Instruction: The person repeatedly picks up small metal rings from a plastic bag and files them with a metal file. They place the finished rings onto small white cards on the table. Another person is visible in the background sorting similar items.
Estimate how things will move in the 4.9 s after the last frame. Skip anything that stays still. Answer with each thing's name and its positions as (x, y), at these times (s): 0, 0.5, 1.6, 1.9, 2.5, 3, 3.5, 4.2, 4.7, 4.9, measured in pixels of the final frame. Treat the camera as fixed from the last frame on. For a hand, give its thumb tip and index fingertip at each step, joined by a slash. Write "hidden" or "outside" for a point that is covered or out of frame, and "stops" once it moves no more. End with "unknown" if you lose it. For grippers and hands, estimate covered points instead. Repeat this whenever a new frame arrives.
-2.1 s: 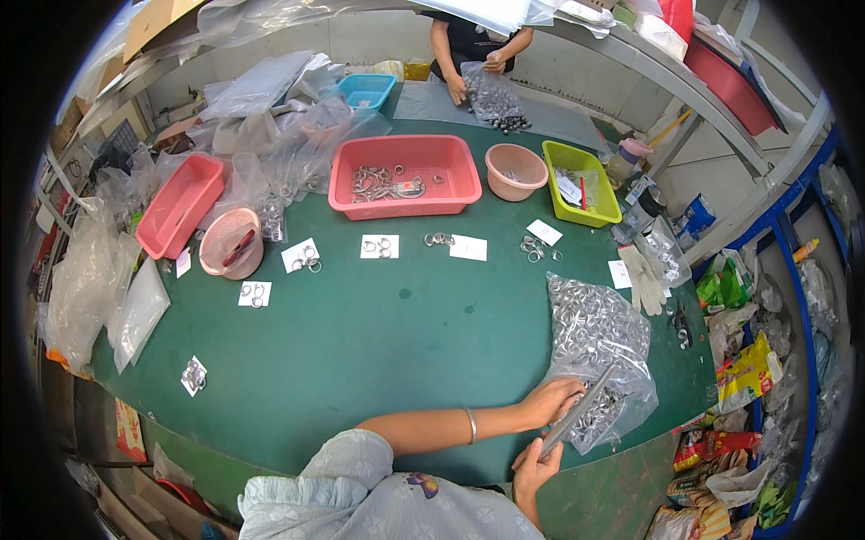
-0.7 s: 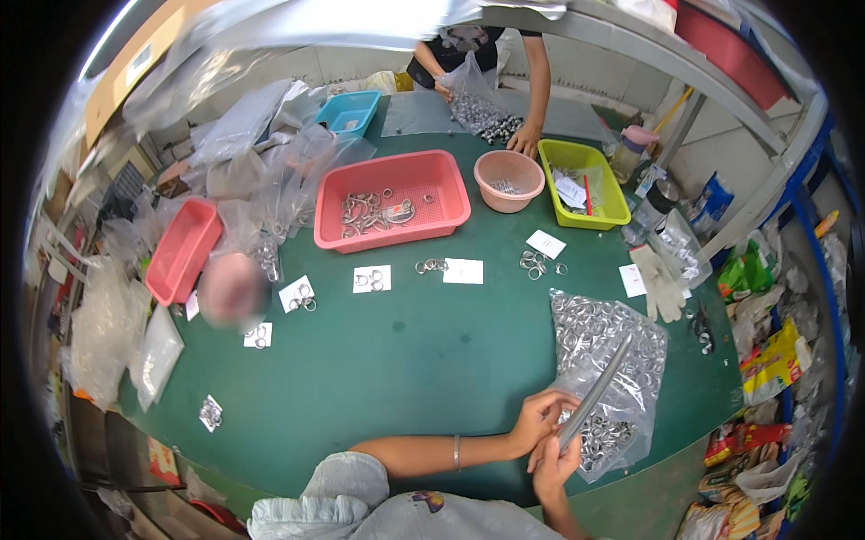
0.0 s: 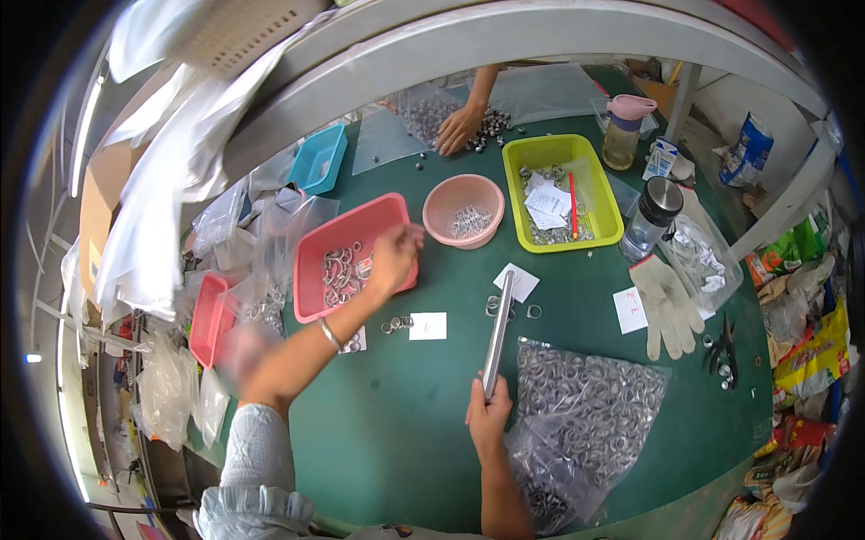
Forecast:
long tapered metal rod (ring sizing mandrel): (497, 337) (499, 360) (493, 385) (494, 381) (504, 365) (505, 359) (497, 358) (503, 345) (515, 328) (493, 342)
small silver metal piece: hidden hidden hidden (465, 148) (522, 171) (516, 182) hidden hidden hidden hidden
left hand: (412, 240)/(421, 234) (448, 173)/(447, 160) (464, 151)/(465, 150) (463, 154)/(461, 151) (523, 180)/(517, 166) (516, 190)/(509, 187) (462, 165)/(453, 170) (400, 378)/(408, 370) (395, 482)/(400, 475) (402, 507)/(407, 501)
right hand: (477, 382)/(479, 375) (470, 398)/(480, 399) (461, 424)/(471, 415) (462, 419)/(478, 410) (469, 402)/(481, 402) (473, 396)/(481, 395) (470, 392)/(483, 389) (479, 384)/(490, 378) (492, 365)/(500, 363) (479, 373)/(487, 372)

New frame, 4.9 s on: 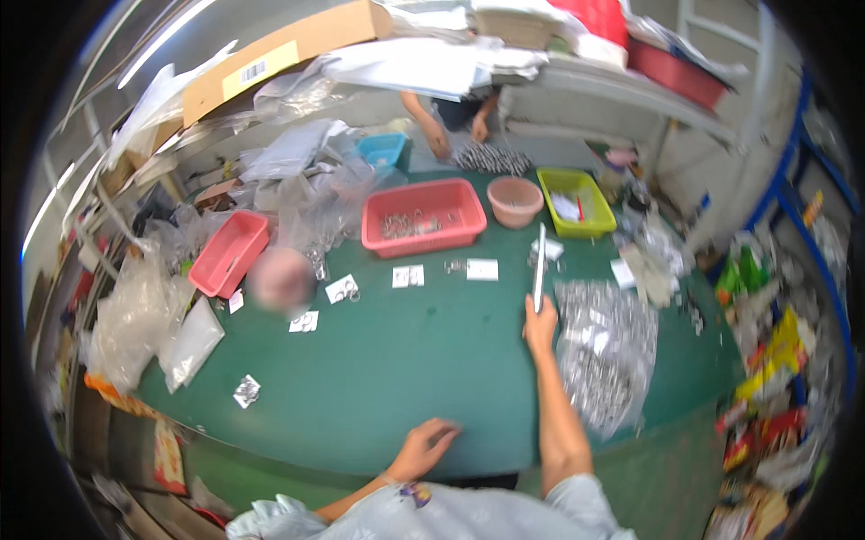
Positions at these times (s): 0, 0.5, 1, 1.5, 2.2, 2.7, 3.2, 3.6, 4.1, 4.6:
long tapered metal rod (ring sizing mandrel): (539, 271) (636, 414) (643, 430) (602, 411) (491, 416) (452, 417) (462, 415) (456, 418) (451, 429) (439, 449)
silver metal ring: hidden hidden (595, 362) (557, 355) (420, 375) (474, 440) (481, 439) (473, 443) (474, 458) (470, 477)
left hand: (452, 435)/(458, 428) (572, 425)/(577, 414) (594, 370)/(595, 368) (551, 365)/(557, 340) (409, 385)/(423, 358) (464, 450)/(474, 430) (475, 448)/(485, 431) (464, 454)/(480, 435) (468, 470)/(485, 451) (462, 495)/(483, 480)
right hand: (527, 297)/(529, 302) (604, 440)/(598, 447) (612, 455)/(608, 454) (577, 461)/(575, 452) (503, 466)/(509, 447) (480, 469)/(490, 447) (489, 473)/(492, 455) (486, 482)/(483, 476) (481, 488)/(486, 467) (478, 502)/(477, 493)

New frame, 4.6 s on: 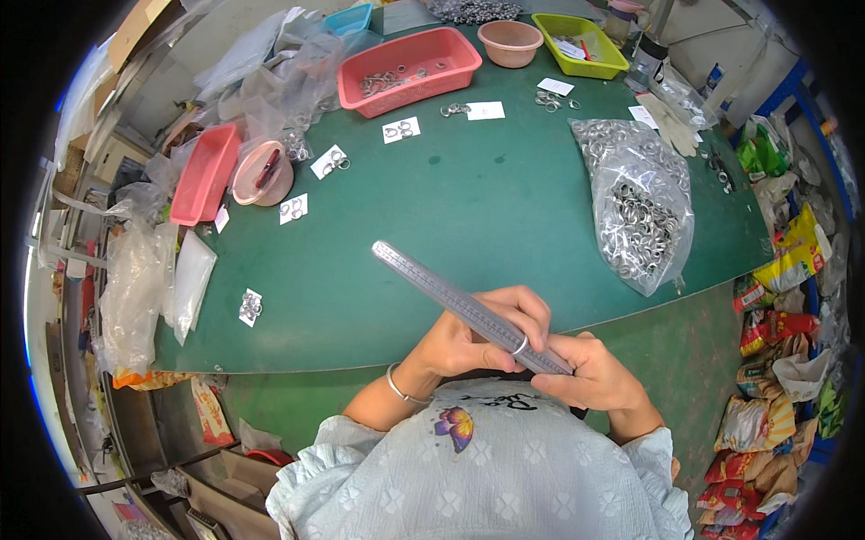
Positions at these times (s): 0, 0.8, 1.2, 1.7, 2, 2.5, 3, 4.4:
long tapered metal rod (ring sizing mandrel): (473, 312) (483, 282) (484, 291) (484, 285) (489, 291) (554, 250) (579, 254) (667, 285)
silver metal ring: (520, 346) (516, 308) (519, 319) (514, 307) (464, 273) (450, 249) (501, 202) hidden
left hand: (514, 373)/(536, 348) (513, 326)/(523, 293) (516, 342)/(526, 309) (512, 323)/(520, 299) (469, 284)/(480, 267) (425, 246)/(458, 235) (513, 210)/(510, 198) (618, 261)/(625, 260)
right hand: (532, 380)/(527, 367) (529, 349)/(531, 324) (533, 361)/(533, 345) (529, 349)/(533, 331) (537, 353)/(540, 335) (561, 323)/(560, 329) (569, 301)/(571, 308) (621, 321)/(616, 321)

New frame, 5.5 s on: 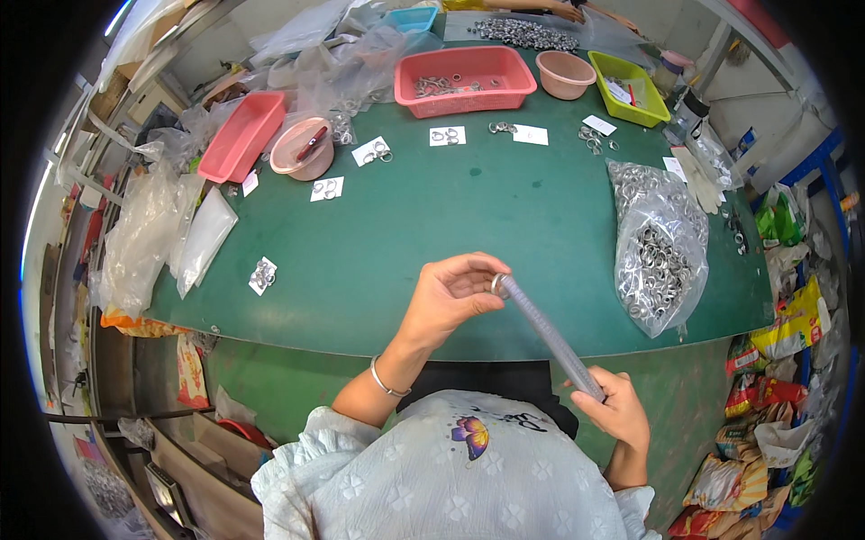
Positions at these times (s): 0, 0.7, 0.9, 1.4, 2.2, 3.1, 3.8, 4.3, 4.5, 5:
long tapered metal rod (ring sizing mandrel): (551, 337) (525, 334) (527, 331) (524, 335) (514, 326) (601, 282) (587, 277) (586, 276) (567, 282) (535, 299)
silver metal ring: (497, 283) (540, 343) (541, 342) (541, 351) (537, 340) (527, 304) (538, 332) (538, 328) (529, 322) (319, 292)
left hand: (500, 305)/(504, 268) (536, 354)/(543, 334) (536, 355)/(544, 332) (534, 360)/(544, 343) (535, 351)/(541, 330) (512, 289)/(532, 298) (531, 329)/(530, 354) (525, 312)/(531, 338) (524, 317)/(532, 325) (312, 292)/(314, 288)
right hand: (572, 396)/(574, 387) (556, 392)/(563, 383) (555, 394)/(560, 385) (549, 399)/(556, 392) (544, 380)/(560, 370) (557, 340)/(556, 328) (553, 330)/(545, 324) (550, 329)/(540, 325) (537, 329)/(531, 328) (520, 330)/(517, 328)

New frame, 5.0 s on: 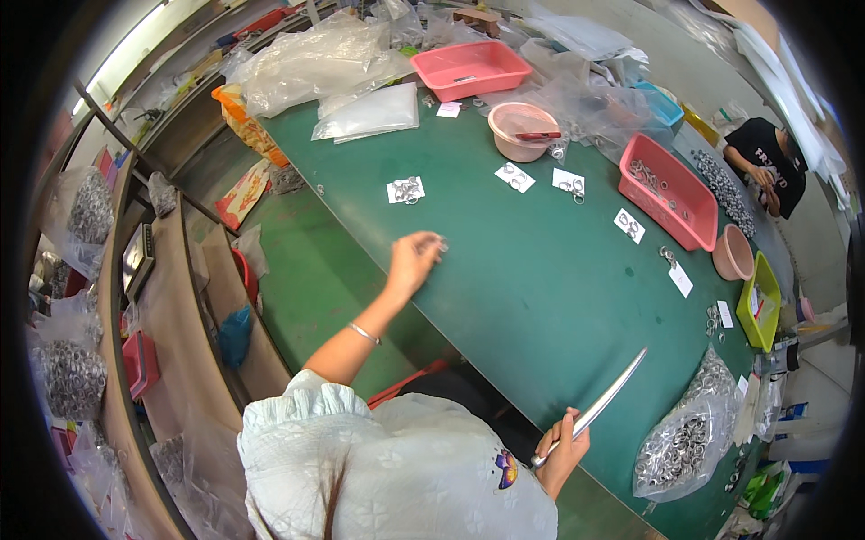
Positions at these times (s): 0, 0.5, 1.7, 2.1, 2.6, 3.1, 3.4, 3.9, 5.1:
long tapered metal rod (ring sizing mandrel): (599, 402) (593, 414) (651, 493) (646, 468) (599, 437) (597, 434) (594, 433) (587, 436) (587, 429)
silver metal ring: (442, 247) (408, 191) hidden hidden hidden hidden hidden hidden hidden
silver metal ring: hidden hidden hidden (669, 403) (639, 385) (612, 436) (609, 440) stops
left hand: (438, 243)/(440, 241) (414, 196)/(411, 189) (675, 441)/(687, 437) (673, 400)/(672, 399) (634, 389)/(650, 375) (611, 438)/(621, 432) (599, 447)/(612, 441) (593, 454)/(608, 446) (600, 444)/(611, 438)
right hand: (569, 415)/(567, 411) (566, 424)/(564, 420) (622, 487)/(622, 483) (610, 492)/(604, 477) (572, 475)/(574, 463) (574, 484)/(584, 474) (571, 489)/(580, 475) (567, 491)/(581, 475) (562, 484)/(572, 475)

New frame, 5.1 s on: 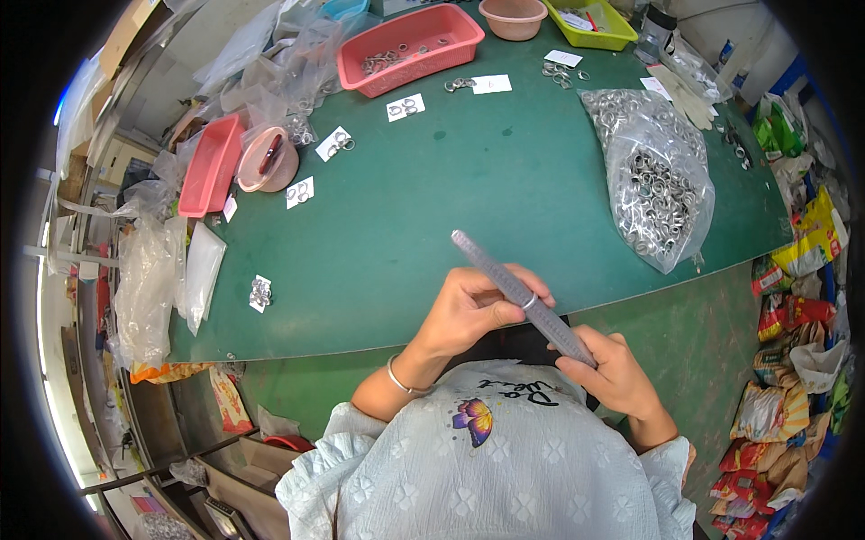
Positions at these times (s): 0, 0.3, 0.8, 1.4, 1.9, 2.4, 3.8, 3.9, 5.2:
long tapered metal rod (ring sizing mandrel): (524, 298) (529, 297) (524, 296) (529, 289) (523, 289) (520, 299) (513, 306) stops
silver metal ring: (530, 301) (534, 300) (527, 299) (529, 291) (517, 283) (520, 302) (517, 311) (517, 313) (510, 311)
left hand: (528, 312)/(539, 291) (527, 314)/(534, 285) (525, 316)/(534, 295) (527, 304)/(538, 285) (517, 297)/(523, 276) (521, 321)/(533, 295) (510, 325)/(522, 300) (513, 329)/(523, 305) (504, 327)/(517, 310)
right hand: (558, 364)/(561, 345) (560, 362)/(563, 339) (556, 361)/(566, 354) (557, 351)/(569, 347) (555, 339)/(568, 326) (550, 360)/(558, 343) (549, 362)/(559, 346) (548, 362)/(555, 340) (549, 369)/(559, 360)

